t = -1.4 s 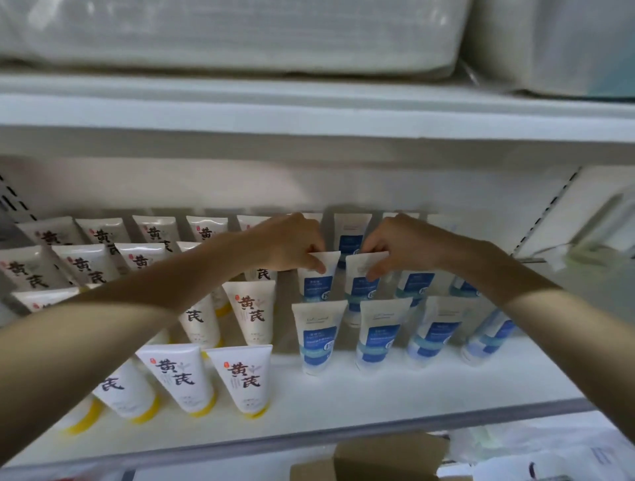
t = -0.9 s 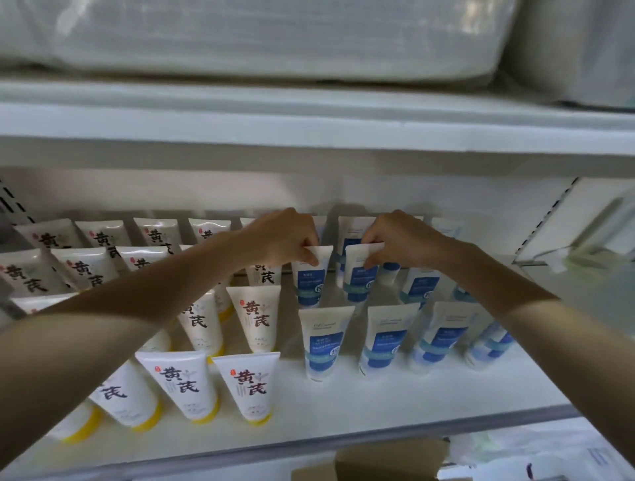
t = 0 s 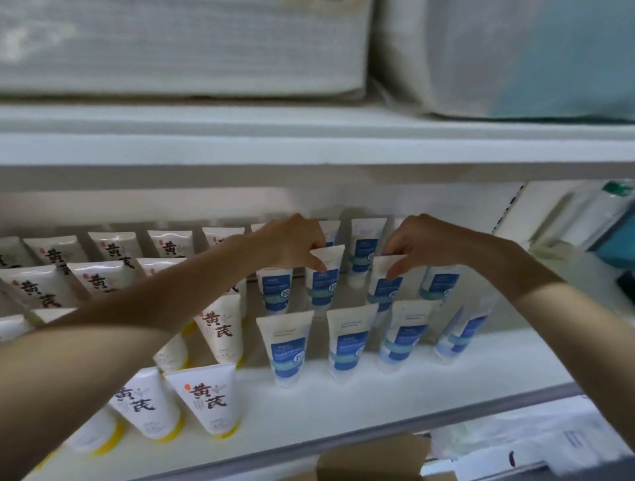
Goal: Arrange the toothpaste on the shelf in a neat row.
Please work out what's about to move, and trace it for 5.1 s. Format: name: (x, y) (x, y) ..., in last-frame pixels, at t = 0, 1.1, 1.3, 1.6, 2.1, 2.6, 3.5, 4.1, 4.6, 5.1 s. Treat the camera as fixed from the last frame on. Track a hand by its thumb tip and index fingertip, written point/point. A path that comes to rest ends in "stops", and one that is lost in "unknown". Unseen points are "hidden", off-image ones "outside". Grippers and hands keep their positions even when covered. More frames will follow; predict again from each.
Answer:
white tube with blue label: (276, 290) (276, 290) (276, 290) (276, 283) (276, 283) (275, 283) (276, 267) stops
white tube with blue label: (384, 284) (388, 267) stops
white tube with blue label: (440, 283) (440, 283) (440, 283) (434, 274) (420, 267) (430, 259) stops
white tube with blue label: (287, 348) (287, 348) (287, 348) (287, 348) (287, 348) (287, 348) (289, 350) (281, 340) (282, 336) (281, 332)
white tube with blue label: (349, 340) (349, 340) (349, 340) (349, 340) (349, 340) (349, 340) (347, 342) (331, 325) stops
left hand: (326, 268)/(320, 257) (330, 266)/(327, 250) (324, 248)/(320, 234) (283, 257)/(279, 252) (284, 268)/(284, 252) (285, 262)/(283, 251) (299, 343)/(294, 319) (286, 325)/(289, 296) (293, 314)/(295, 285) (291, 312)/(294, 283)
right hand: (385, 279)/(384, 269) (408, 254)/(400, 239) (439, 274)/(431, 260) (434, 270)/(447, 264) (419, 265)/(428, 259) (418, 239)/(413, 223) (342, 330)/(348, 323) (324, 310)/(347, 308) stops

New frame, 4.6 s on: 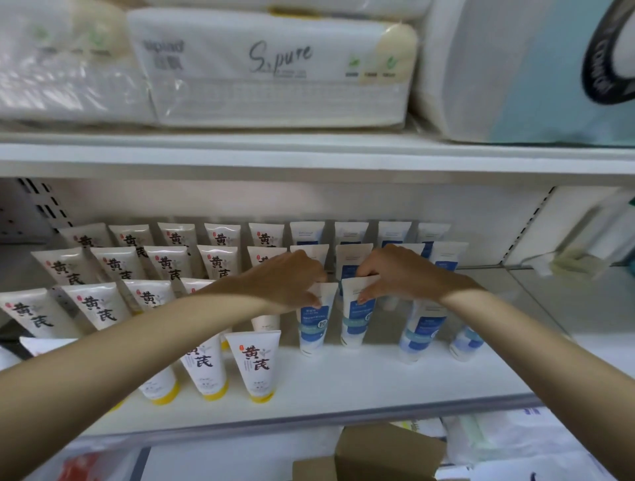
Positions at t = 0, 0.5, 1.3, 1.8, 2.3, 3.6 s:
white tube with blue label: (424, 328) (424, 328) (418, 324) (409, 313) (408, 312) (399, 309)
white tube with blue label: (468, 339) (468, 339) (468, 339) (468, 339) (468, 339) (456, 308)
left hand: (327, 298)/(328, 275) (325, 296)/(327, 274) (357, 304)/(347, 282) (365, 299)/(361, 274) (365, 300)/(360, 276) (430, 298)/(418, 268)
right hand: (354, 297)/(372, 295) (351, 300)/(370, 298) (429, 323)/(439, 310) (418, 305)/(437, 294) (417, 305)/(430, 299) (463, 306)/(470, 290)

